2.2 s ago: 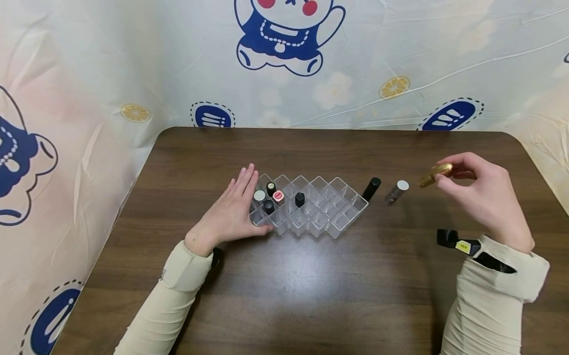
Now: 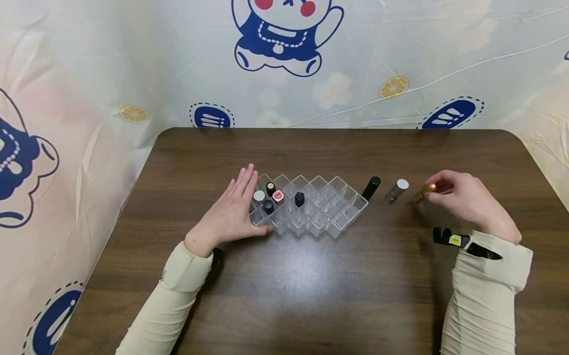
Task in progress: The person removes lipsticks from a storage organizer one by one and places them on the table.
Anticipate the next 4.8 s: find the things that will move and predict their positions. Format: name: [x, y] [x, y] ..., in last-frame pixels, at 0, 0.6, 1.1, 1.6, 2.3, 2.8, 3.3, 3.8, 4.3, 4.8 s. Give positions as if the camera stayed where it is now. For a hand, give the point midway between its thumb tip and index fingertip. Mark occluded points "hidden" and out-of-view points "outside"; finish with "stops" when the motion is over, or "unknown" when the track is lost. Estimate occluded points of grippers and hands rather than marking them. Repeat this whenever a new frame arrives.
right hand: [419, 191] [418, 192] [417, 192] [417, 193] [416, 193] [416, 191] [416, 190] [420, 180] [426, 169] [420, 164]

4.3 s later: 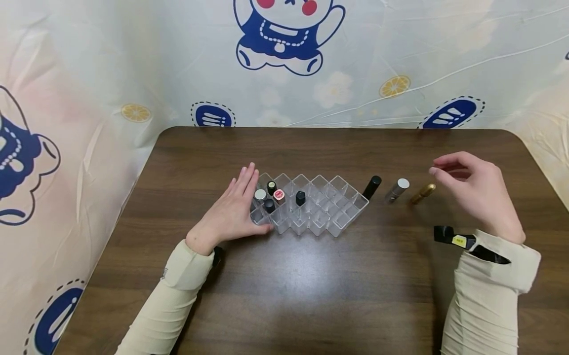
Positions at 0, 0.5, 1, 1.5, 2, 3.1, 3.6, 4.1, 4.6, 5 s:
right hand: [427, 168] [421, 164] [409, 165] [405, 167] [389, 169] [368, 164] [320, 172] [297, 188] [288, 199] [287, 200]

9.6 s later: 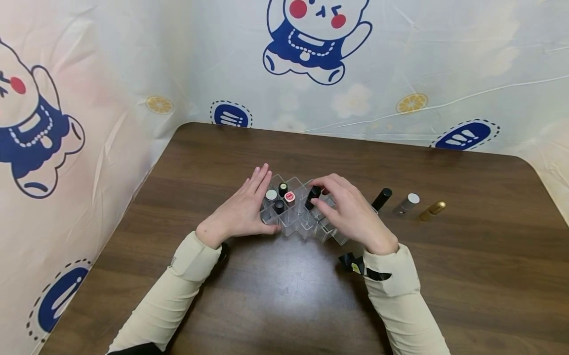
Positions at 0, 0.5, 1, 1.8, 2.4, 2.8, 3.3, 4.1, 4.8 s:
black lipstick tube with thin metal band: [313, 197] [314, 196] [316, 195] [322, 193] [336, 188] [346, 186] [364, 184] [393, 183] [418, 182]
right hand: [303, 193] [305, 191] [306, 190] [314, 187] [328, 183] [339, 180] [360, 177] [392, 174] [418, 173]

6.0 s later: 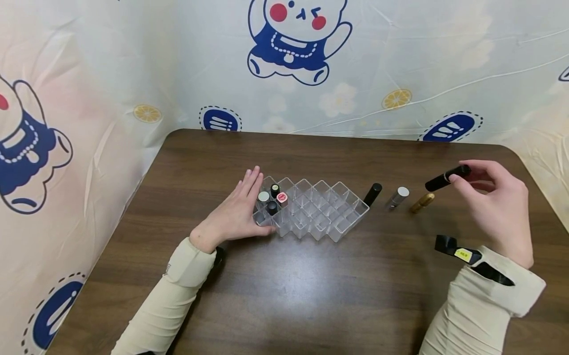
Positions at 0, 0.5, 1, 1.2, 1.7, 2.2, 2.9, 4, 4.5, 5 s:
black lipstick tube with thin metal band: [447, 177] [455, 181] [459, 186] [460, 188] [458, 195] [456, 199] [450, 203] stops
right hand: [449, 171] [460, 174] [464, 179] [464, 181] [459, 189] [456, 193] [450, 197] [448, 197] [450, 193] [453, 192]

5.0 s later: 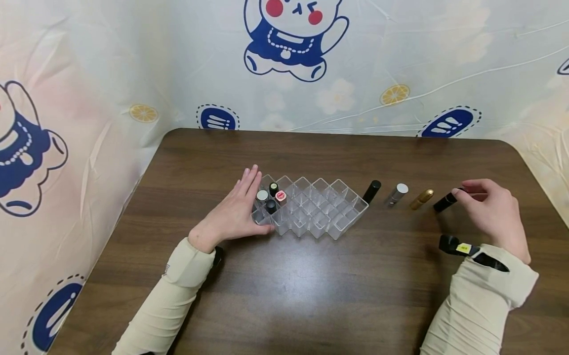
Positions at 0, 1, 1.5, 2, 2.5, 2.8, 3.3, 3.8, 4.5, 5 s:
right hand: [452, 188] [470, 168] [442, 159] [388, 159] [339, 172] [318, 175] [282, 188] [272, 195] stops

